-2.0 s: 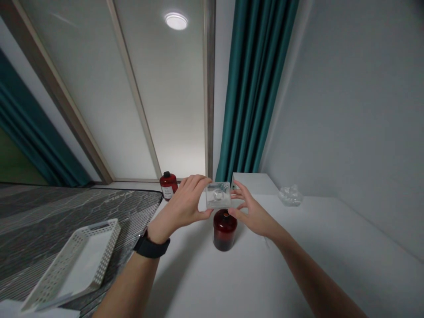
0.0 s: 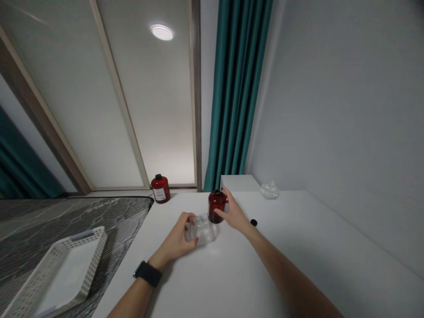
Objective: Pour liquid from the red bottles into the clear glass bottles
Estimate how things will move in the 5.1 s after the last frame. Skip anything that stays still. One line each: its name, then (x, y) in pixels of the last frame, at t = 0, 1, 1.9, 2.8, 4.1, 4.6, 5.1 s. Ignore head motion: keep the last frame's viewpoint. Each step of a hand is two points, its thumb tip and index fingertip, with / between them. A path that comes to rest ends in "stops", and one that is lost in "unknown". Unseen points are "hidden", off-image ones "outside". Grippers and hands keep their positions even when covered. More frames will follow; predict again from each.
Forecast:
clear square glass bottle: (199, 230) (208, 237) (213, 239) stops
white pump top with tube: (241, 214) (241, 214) (242, 211) (223, 219) (235, 212) (218, 216) (215, 224)
left hand: (195, 238)/(197, 221) (201, 248)/(205, 227) (207, 250)/(211, 229) (207, 251)/(211, 229) stops
right hand: (216, 210)/(222, 186) (238, 222)/(232, 219) (241, 214)/(243, 208) (227, 225)/(229, 213) (236, 212)/(234, 198) (221, 219)/(219, 204) (218, 231)/(214, 216)

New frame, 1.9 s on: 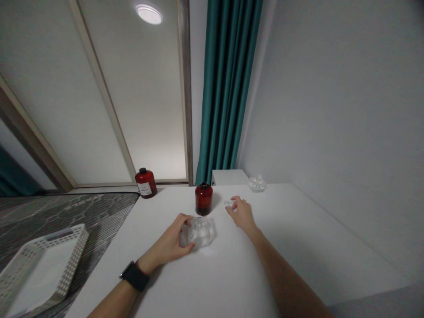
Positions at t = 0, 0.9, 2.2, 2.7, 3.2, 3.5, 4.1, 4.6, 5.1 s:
white pump top with tube: (229, 204) (208, 212) (219, 205) (201, 208) (199, 217) (197, 221) stops
right hand: (228, 207)/(230, 201) (212, 218)/(215, 206) (221, 205)/(220, 192) (205, 212)/(204, 197) (202, 224)/(199, 210) (200, 228)/(199, 210) (198, 228)/(206, 200) (199, 227)/(202, 203) (200, 230)/(206, 201)

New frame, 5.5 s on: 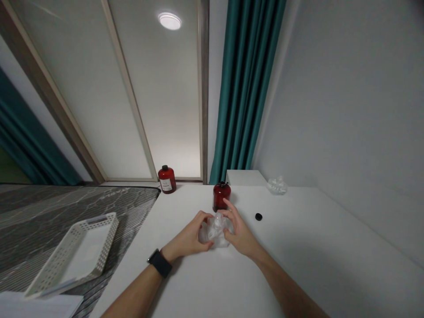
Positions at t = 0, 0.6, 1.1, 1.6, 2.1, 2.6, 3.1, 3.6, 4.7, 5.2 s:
right hand: (223, 231)/(224, 200) (222, 229)/(223, 201) (220, 228)/(222, 203) (220, 227)/(220, 204) (218, 227)/(219, 204) (218, 228)/(217, 207) (217, 228)/(218, 210) (224, 224)/(217, 213) (218, 227)/(217, 212) (222, 223)/(220, 211)

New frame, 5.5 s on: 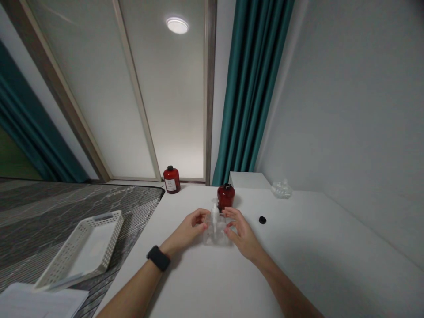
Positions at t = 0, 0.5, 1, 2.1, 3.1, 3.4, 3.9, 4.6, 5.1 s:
clear square glass bottle: (216, 231) (212, 228) (189, 209) stops
dark red bottle: (226, 197) (226, 197) (226, 197) (226, 197) (226, 197) (225, 201) (224, 216) (223, 225) (224, 227)
white pump top with tube: (215, 213) (214, 212) (190, 199) stops
left hand: (210, 225)/(212, 217) (207, 234)/(210, 213) (185, 213)/(183, 199) (203, 223)/(208, 222) (204, 222)/(209, 223) (206, 223)/(211, 224) (215, 231)/(210, 204) (224, 239)/(217, 206) (223, 235)/(222, 208)
right hand: (224, 227)/(225, 210) (224, 228)/(226, 208) (225, 228)/(221, 213) (226, 226)/(223, 213) (227, 199)/(234, 183) (223, 200)/(232, 181) (223, 218)/(232, 193) (228, 226)/(232, 204) (233, 222)/(233, 206)

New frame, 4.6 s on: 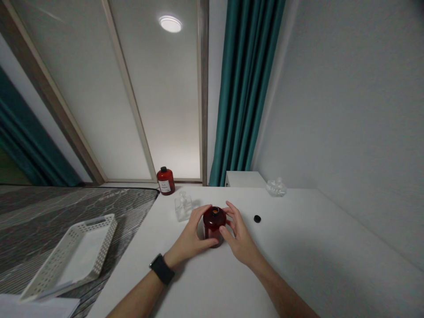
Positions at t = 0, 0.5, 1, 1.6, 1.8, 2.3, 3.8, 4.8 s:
small black bottle cap: (257, 218) (257, 218) (257, 218) (257, 218) (257, 218) (258, 217) (239, 223) (231, 224)
left hand: (218, 240)/(211, 207) (216, 236)/(216, 209) (217, 237)/(217, 210) (218, 234)/(215, 210) stops
right hand: (221, 227)/(226, 205) (227, 222)/(227, 206) (227, 220)/(226, 207) (239, 218)/(233, 208) (252, 218)/(249, 204) (257, 220)/(257, 216) (240, 229)/(235, 222) (231, 229)/(225, 213)

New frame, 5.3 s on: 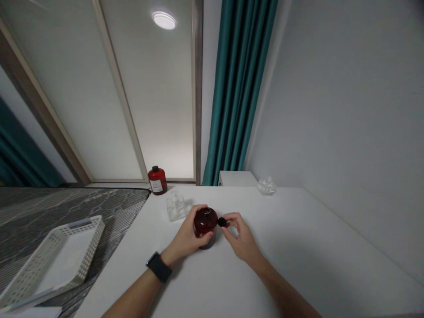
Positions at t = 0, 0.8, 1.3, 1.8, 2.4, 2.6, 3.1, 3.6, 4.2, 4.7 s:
small black bottle cap: (222, 222) (202, 208) (201, 210) (201, 211) (200, 211) (201, 211) stops
right hand: (223, 227)/(223, 220) (210, 211)/(206, 208) (209, 215)/(203, 212) (210, 214)/(202, 212) (209, 214)/(203, 212) (209, 215)/(205, 212) (210, 218)/(210, 208) stops

